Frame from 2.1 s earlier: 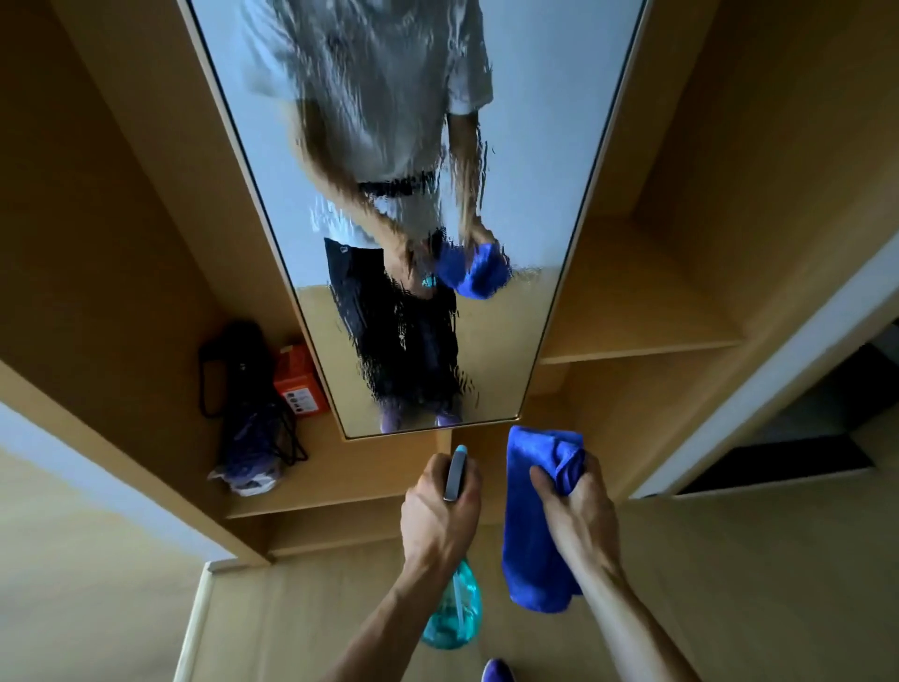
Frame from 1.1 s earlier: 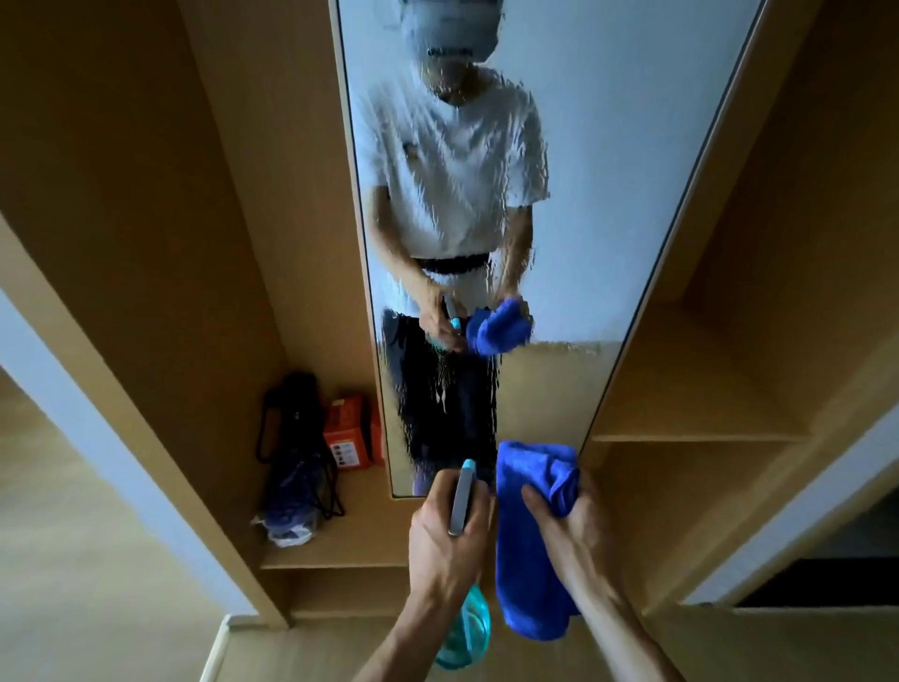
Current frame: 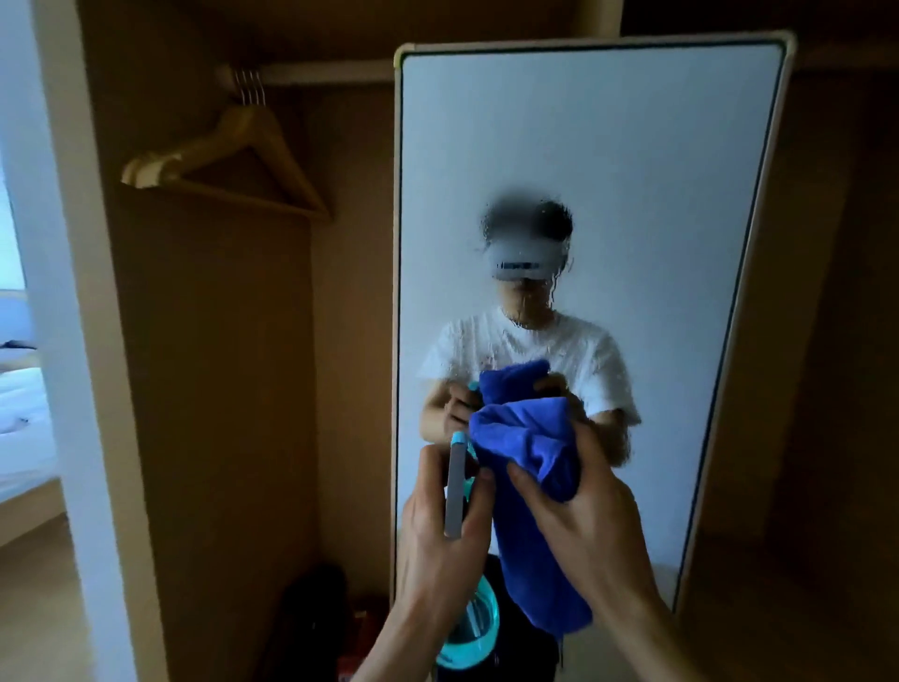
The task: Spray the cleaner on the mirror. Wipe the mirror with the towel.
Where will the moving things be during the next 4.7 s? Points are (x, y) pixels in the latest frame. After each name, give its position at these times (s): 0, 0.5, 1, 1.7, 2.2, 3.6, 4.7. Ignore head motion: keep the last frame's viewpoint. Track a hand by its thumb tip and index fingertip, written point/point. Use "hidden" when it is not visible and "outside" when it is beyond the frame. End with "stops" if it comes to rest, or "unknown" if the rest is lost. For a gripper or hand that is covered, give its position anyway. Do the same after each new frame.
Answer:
teal spray bottle: (471, 591) (416, 453) (363, 350) (364, 271) (372, 293) (418, 297) (439, 308)
blue towel: (525, 499) (478, 329) (454, 209) (462, 76) (462, 134) (555, 107) (646, 80)
left hand: (484, 464)/(477, 471) (435, 334)/(419, 334) (401, 224)/(373, 237) (391, 155)/(374, 160) (390, 191)/(374, 198) (441, 180)/(422, 176) (472, 192)/(439, 192)
right hand: (508, 464)/(544, 415) (465, 341)/(474, 265) (459, 237)/(441, 152) (457, 65)/outside (455, 144)/(411, 97) (543, 117)/(497, 56) (644, 65)/outside

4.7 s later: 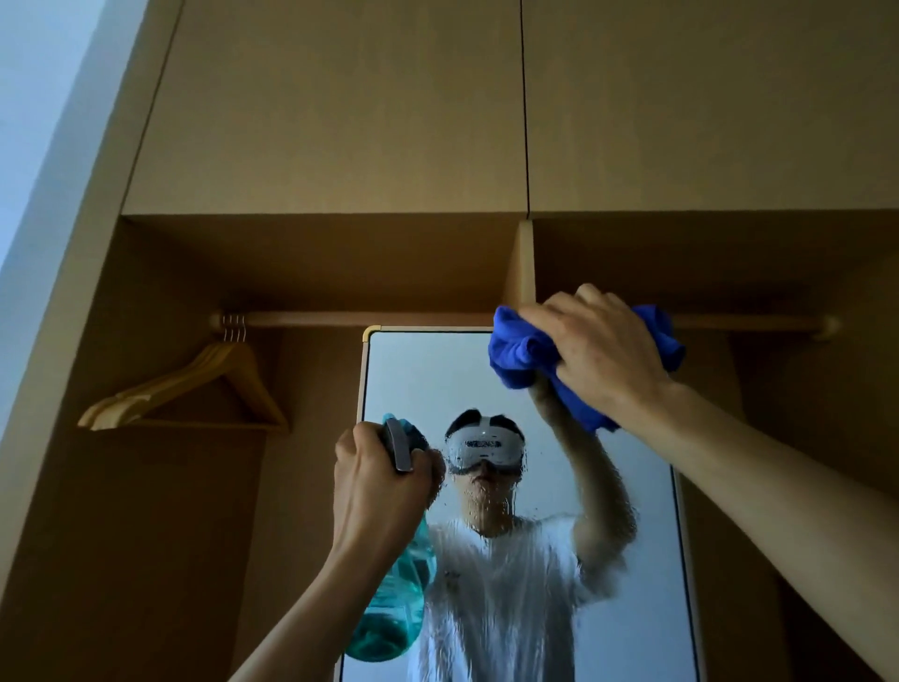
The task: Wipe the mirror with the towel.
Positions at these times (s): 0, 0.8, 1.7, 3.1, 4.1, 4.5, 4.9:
teal spray bottle: (393, 570) (402, 571) (394, 566) (364, 571) (343, 580) (343, 585) (355, 591)
blue towel: (562, 359) (594, 413) (635, 396) (638, 399) (379, 401) (467, 398) (622, 398)
left hand: (427, 447)/(397, 442) (422, 446)/(394, 437) (417, 444)/(386, 439) (402, 435)/(379, 439) (353, 455)/(348, 457) (367, 455)/(356, 457) (392, 453)/(371, 449)
right hand: (558, 348)/(521, 303) (589, 411)/(555, 368) (638, 390)/(612, 346) (643, 362)/(664, 327) (373, 363)/(388, 323) (464, 357)/(486, 320) (622, 356)/(650, 336)

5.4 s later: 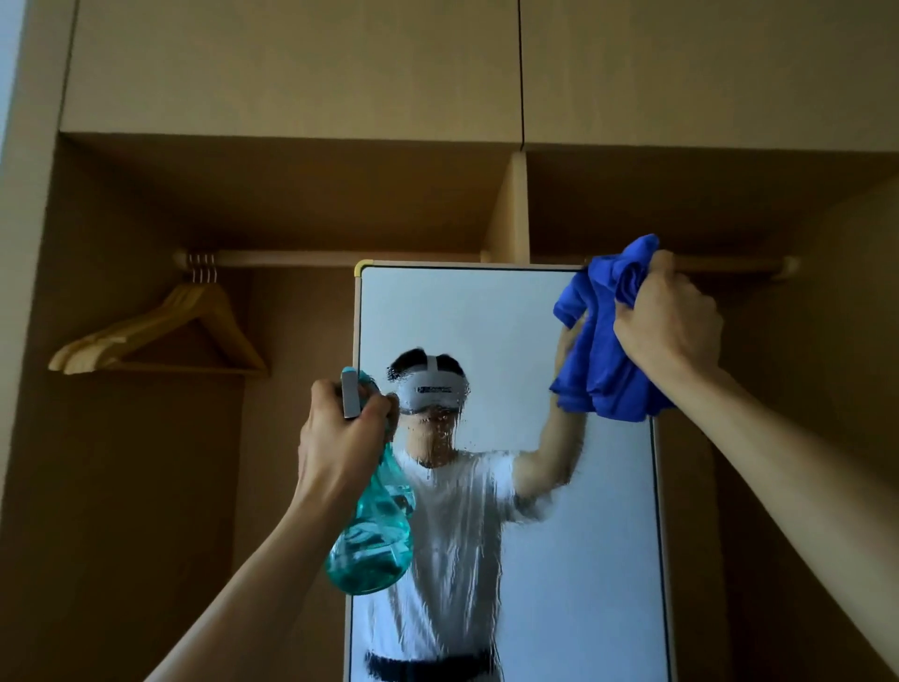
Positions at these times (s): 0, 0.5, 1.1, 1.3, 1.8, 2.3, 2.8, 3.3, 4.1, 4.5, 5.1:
teal spray bottle: (369, 509) (345, 529) (338, 553) (338, 562) (332, 581) (330, 589) (335, 606) (341, 606) (371, 597) (390, 606) (405, 605)
blue towel: (612, 335) (446, 338) (413, 350) (412, 401) (415, 366) (417, 423) (417, 336) (420, 464) (477, 434) (503, 401) (532, 441)
left hand: (392, 393)/(373, 386) (362, 415)/(349, 415) (352, 437)/(340, 438) (343, 449)/(339, 443) (345, 462)/(340, 456) (337, 473)/(335, 467) (346, 489)/(341, 482) (350, 479)/(346, 475) (388, 480)/(368, 477) (415, 486)/(387, 482) (413, 484)/(390, 481)
right hand: (620, 300)/(650, 277) (448, 306)/(453, 260) (405, 340)/(370, 309) (396, 399)/(355, 373) (397, 359)/(370, 323) (403, 420)/(371, 396) (408, 319)/(388, 288) (411, 463)/(379, 439) (470, 437)/(438, 420) (484, 407)/(458, 382) (518, 455)/(488, 428)

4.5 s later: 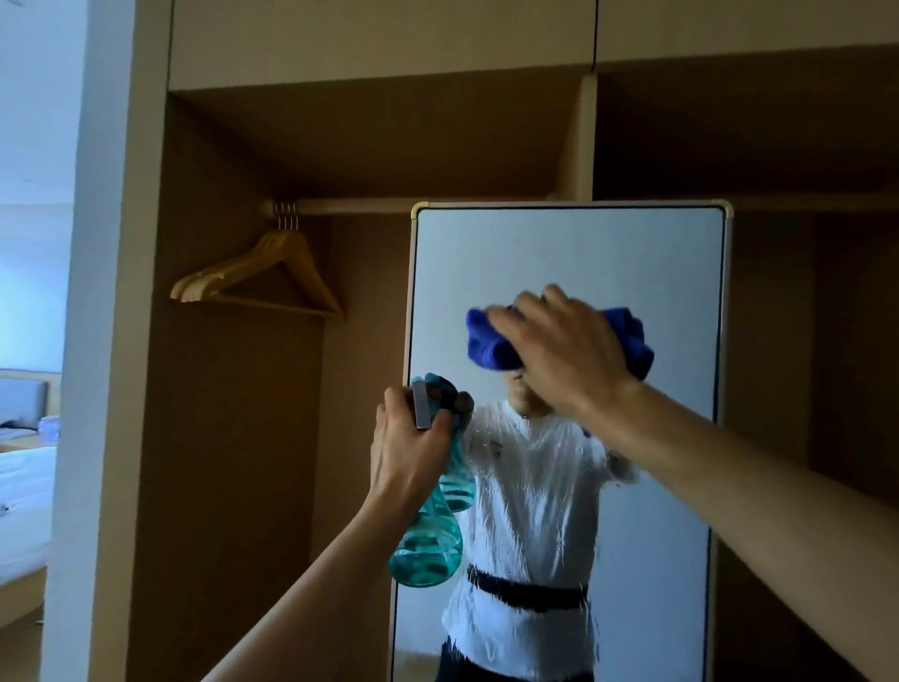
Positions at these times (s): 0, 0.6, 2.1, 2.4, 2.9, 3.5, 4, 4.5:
teal spray bottle: (426, 510) (442, 515) (451, 511) (452, 511) (450, 514) (434, 506) (420, 494) (398, 495)
blue towel: (548, 342) (576, 384) (672, 305) (690, 365) (702, 352) (689, 423) (686, 388) (558, 373)
left hand: (453, 412)/(430, 408) (455, 413)/(435, 409) (472, 410)/(443, 407) (471, 414)/(441, 409) (472, 414)/(439, 408) (450, 408)/(423, 405) (439, 395)/(414, 393) (420, 402)/(403, 396)
right hand: (528, 347)/(502, 321) (561, 397)/(531, 368) (662, 303)/(631, 264) (674, 377)/(638, 334) (697, 353)/(658, 309) (685, 413)/(678, 362) (713, 363)/(735, 322) (576, 343)/(590, 303)

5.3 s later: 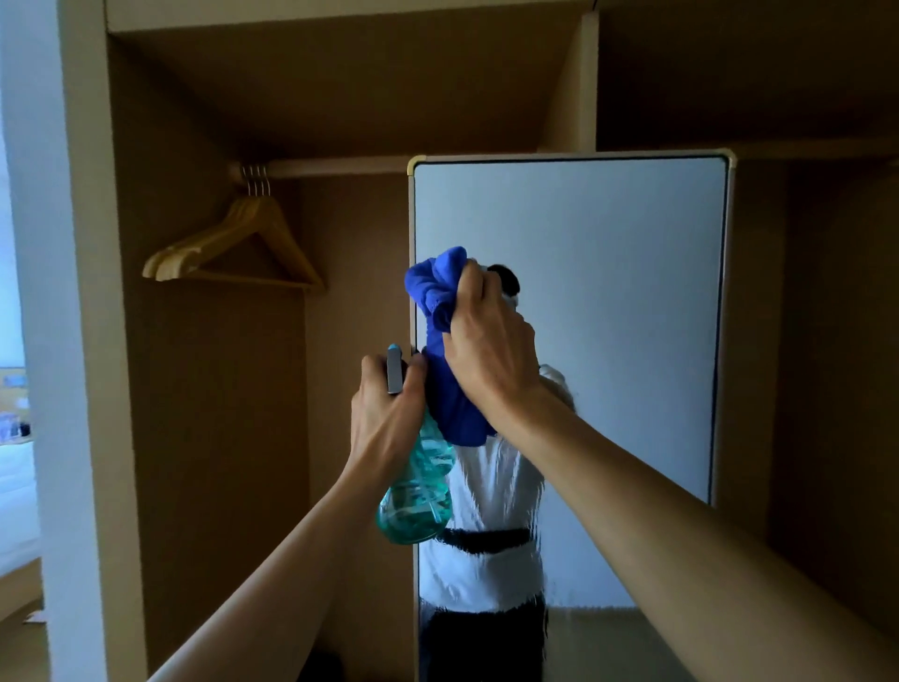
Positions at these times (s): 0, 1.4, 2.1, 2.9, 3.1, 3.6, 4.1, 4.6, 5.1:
teal spray bottle: (412, 471) (421, 486) (404, 509) (399, 538) (397, 542) (399, 556) (410, 571) (428, 575) (450, 567)
blue towel: (447, 345) (596, 332) (455, 369) (476, 430) (479, 433) (481, 396) (504, 401) (530, 430) (561, 363)
left hand: (415, 349)/(405, 368) (425, 389)/(408, 385) (408, 410)/(402, 410) (400, 444)/(402, 435) (400, 449)/(404, 437) (399, 464)/(403, 457) (415, 465)/(412, 466) (432, 472)/(412, 467) (447, 470)/(425, 466)
right hand: (459, 316)/(472, 286) (610, 303)/(628, 264) (467, 348)/(447, 315) (464, 422)/(437, 405) (467, 433)/(441, 419) (475, 390)/(447, 370) (495, 403)/(463, 375) (523, 432)/(490, 407) (553, 368)/(522, 344)

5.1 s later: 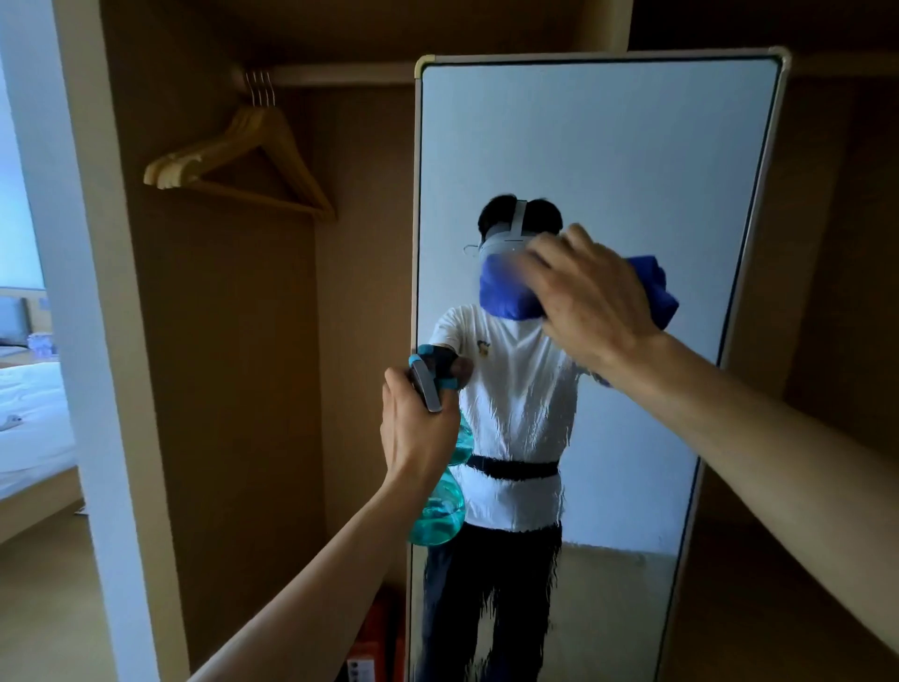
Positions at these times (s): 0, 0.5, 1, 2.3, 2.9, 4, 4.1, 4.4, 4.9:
teal spray bottle: (440, 478) (457, 484) (474, 484) (479, 489) (472, 496) (465, 496) (459, 494) (444, 487) (442, 473)
blue towel: (565, 290) (568, 372) (637, 277) (681, 374) (716, 301) (695, 342) (681, 370) (689, 384) (687, 361)
left hand: (443, 390)/(422, 385) (463, 386)/(439, 387) (475, 380)/(448, 383) (476, 395)/(447, 390) (470, 402)/(439, 389) (463, 404)/(431, 392) (457, 401)/(427, 393) (440, 390)/(414, 392) (440, 376)/(416, 381)
right hand: (556, 295)/(526, 268) (562, 368)/(525, 347) (619, 282)/(592, 247) (672, 386)/(632, 351) (706, 305)/(675, 263) (696, 342)/(679, 296) (688, 369)/(670, 325) (704, 360)/(702, 316) (711, 346)/(740, 310)

